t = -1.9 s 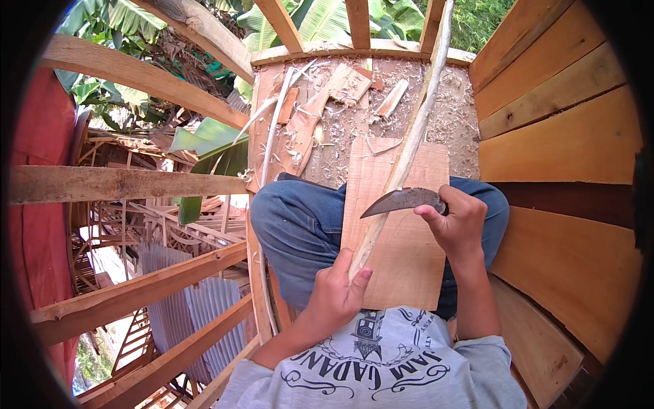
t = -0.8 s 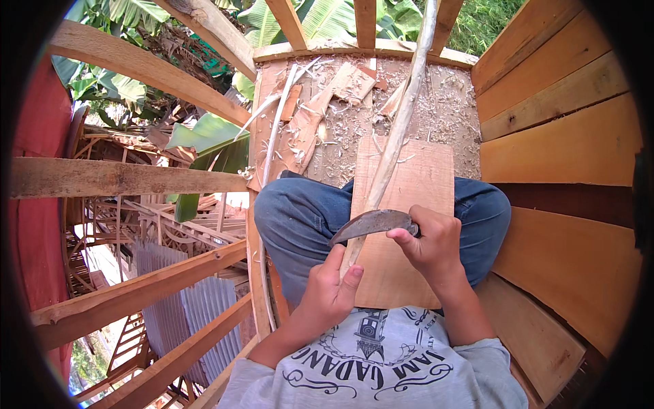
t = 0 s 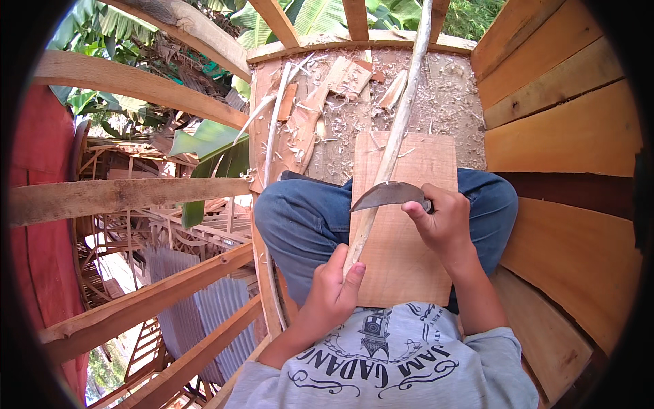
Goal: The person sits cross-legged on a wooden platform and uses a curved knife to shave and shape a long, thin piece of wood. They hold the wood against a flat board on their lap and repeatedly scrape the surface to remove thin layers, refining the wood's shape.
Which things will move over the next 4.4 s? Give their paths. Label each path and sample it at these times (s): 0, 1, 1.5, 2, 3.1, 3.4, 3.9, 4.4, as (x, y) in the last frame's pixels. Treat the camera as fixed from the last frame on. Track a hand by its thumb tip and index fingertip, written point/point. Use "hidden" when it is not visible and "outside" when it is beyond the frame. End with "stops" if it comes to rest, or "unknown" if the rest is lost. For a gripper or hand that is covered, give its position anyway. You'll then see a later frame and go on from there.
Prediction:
long thin wooden stick: (398, 131) (400, 133) (375, 133) (407, 141) (407, 140) (366, 143) (452, 150) (456, 156)
curved knife: (394, 193) (398, 223) (473, 160) (402, 220) (413, 181) (501, 146) (452, 189) (459, 187)
left hand: (362, 262)/(355, 266) (360, 277)/(357, 273) (347, 267)/(347, 279) (375, 279)/(370, 266) (373, 267)/(358, 264) (351, 263)/(342, 264) (395, 261)/(386, 259) (408, 253)/(412, 255)
right hand: (394, 210)/(430, 211) (395, 237)/(438, 228) (472, 175)/(480, 197) (394, 233)/(439, 221) (409, 190)/(444, 197) (498, 153)/(491, 187) (406, 215)/(398, 201) (419, 208)/(420, 203)

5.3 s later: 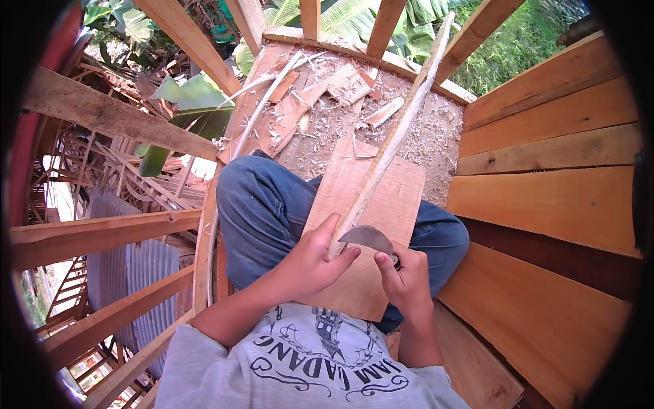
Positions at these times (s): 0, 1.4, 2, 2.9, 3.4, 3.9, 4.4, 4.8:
long thin wooden stick: (396, 138) (400, 143) (424, 173) (431, 204) (431, 213) (437, 207) (429, 164) (439, 171)
curved knife: (372, 238) (377, 234) (455, 199) (482, 212) (453, 203) (388, 248) (382, 247) (396, 244)
left hand: (358, 249)/(351, 230) (354, 249)/(350, 233) (358, 272)/(351, 258) (366, 297)/(353, 288) (351, 304)/(331, 298) (348, 284)/(337, 273) (358, 266)/(367, 259) (359, 283)/(361, 268)
right hand: (371, 253)/(382, 258) (371, 251)/(378, 255) (445, 212)/(440, 231) (478, 219)/(466, 243) (449, 214)/(445, 229) (364, 250)/(368, 240) (373, 259)/(395, 263) (381, 254)/(418, 257)

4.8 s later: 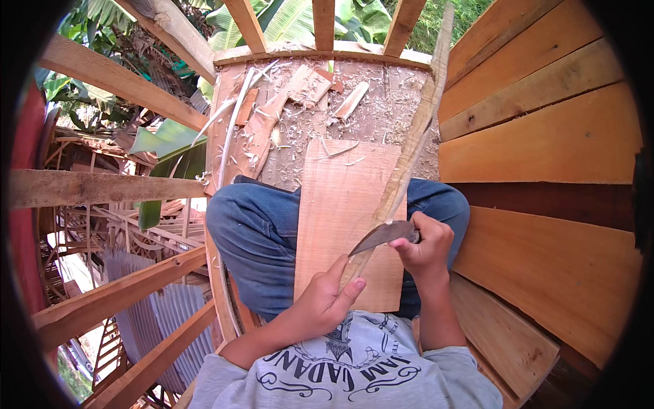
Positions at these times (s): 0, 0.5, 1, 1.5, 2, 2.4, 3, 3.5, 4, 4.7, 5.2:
long thin wooden stick: (413, 146) (392, 146) (381, 141) (381, 145) (394, 152) (399, 151) (385, 146) (391, 150) (393, 150) (382, 142) (387, 141)
curved knife: (389, 232) (383, 222) (358, 246) (367, 225) (377, 236) (377, 234) (352, 258) (381, 225) (364, 235) (337, 269) (356, 237)
left hand: (360, 281)/(360, 265) (356, 279)/(356, 268) (351, 279)/(351, 256) (347, 277)/(349, 259) (352, 292)/(355, 272) (356, 287)/(356, 263) (352, 288)/(354, 268) (345, 288)/(347, 285) (337, 290)/(335, 285) (333, 290)/(330, 290) (337, 287)/(332, 289)
right hand: (375, 247)/(416, 238) (371, 235)/(414, 227) (352, 258)/(395, 242) (357, 245)/(389, 238) (366, 246)/(389, 237) (365, 255)/(384, 246) (355, 264)/(371, 253) (375, 237)/(381, 233) (357, 252)/(375, 246) (344, 273)/(367, 255) (354, 256)/(367, 245)

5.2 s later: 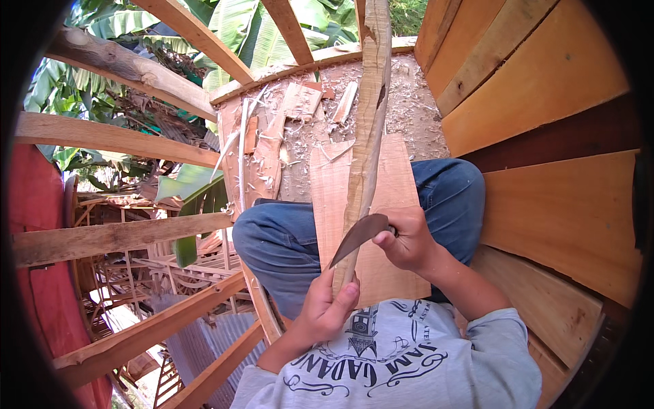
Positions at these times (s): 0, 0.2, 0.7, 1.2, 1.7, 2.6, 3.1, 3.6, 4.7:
long thin wooden stick: (369, 133) (359, 134) (378, 137) (377, 136) (379, 143) (352, 144) (352, 141) (366, 142) (360, 145)
curved knife: (364, 230) (360, 218) (370, 231) (360, 261) (357, 273) (334, 274) (335, 267) (355, 239) (372, 238)
left hand: (353, 282)/(351, 285) (351, 284)/(350, 282) (354, 286)/(359, 283) (354, 287)/(356, 286) (356, 289)/(357, 290) (336, 291)/(333, 297) (331, 295)/(330, 301) (334, 295)/(345, 272) (334, 288)/(338, 292)
right hand: (362, 248)/(379, 236) (362, 229)/(370, 221) (371, 239)/(378, 231) (373, 246)/(380, 236) (372, 249)/(370, 236) (347, 270)/(363, 252) (346, 267)/(359, 252) (355, 256)/(368, 243) (376, 245)/(383, 241)

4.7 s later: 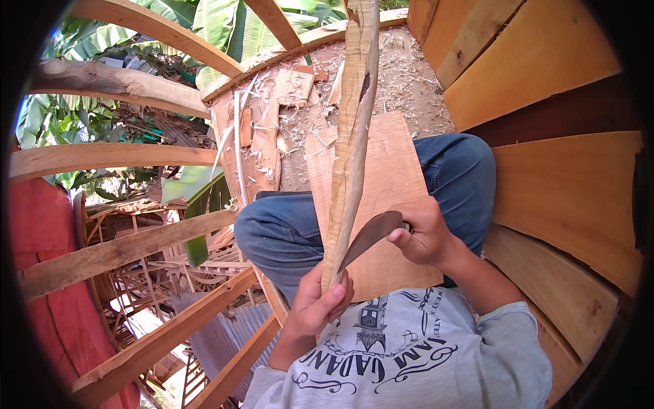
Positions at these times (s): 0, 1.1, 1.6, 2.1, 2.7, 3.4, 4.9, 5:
long thin wooden stick: (353, 128) (373, 132) (364, 134) (370, 136) (382, 136) (393, 138) (387, 157) (408, 161)
curved knife: (375, 229) (368, 209) (367, 208) (370, 216) (374, 215) (386, 216) (410, 184) (413, 186)
left hand: (337, 286)/(342, 289) (357, 279)/(358, 268) (351, 283)/(352, 281) (349, 289)/(350, 281) (353, 288)/(354, 276) (357, 291)/(358, 280) (350, 282)/(342, 295) (359, 286)/(350, 299)
right hand: (378, 238)/(388, 230) (369, 235)/(388, 226) (371, 229)/(379, 220) (369, 242)/(381, 229) (367, 242)/(388, 226) (385, 230)/(389, 222) (390, 207)/(372, 216) (383, 216)/(366, 214)

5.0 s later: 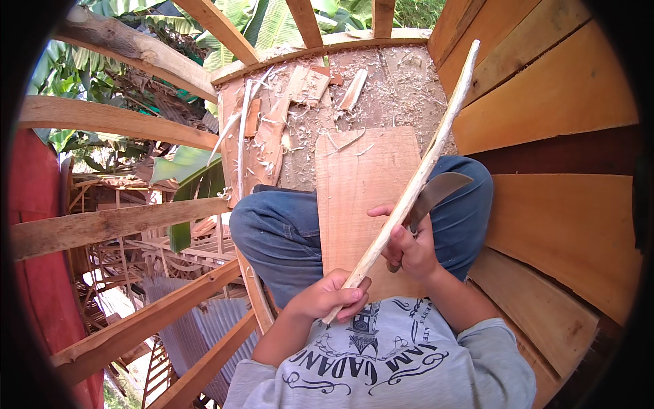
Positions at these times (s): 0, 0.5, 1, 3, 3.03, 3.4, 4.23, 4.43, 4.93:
long thin wooden stick: (421, 176) (432, 180) (410, 173) (398, 188) (398, 188) (390, 191) (392, 193) (395, 193) (411, 197)
curved knife: (425, 199) (452, 223) (387, 259) (401, 224) (401, 225) (391, 223) (375, 267) (396, 227) (390, 254)
left hand: (360, 290)/(346, 301) (392, 299)/(384, 284) (381, 286)/(378, 266) (383, 282)/(379, 257) (384, 283)/(380, 255) (380, 283)/(378, 263) (378, 290)/(379, 270) (380, 283)/(380, 258) (378, 283)/(374, 270)
right hand: (395, 223)/(375, 220) (429, 240)/(408, 242) (380, 269)/(422, 250) (391, 238)/(436, 215) (391, 237)/(436, 216) (386, 236)/(430, 224) (387, 266)/(412, 246) (392, 242)/(413, 234) (404, 246)/(424, 237)

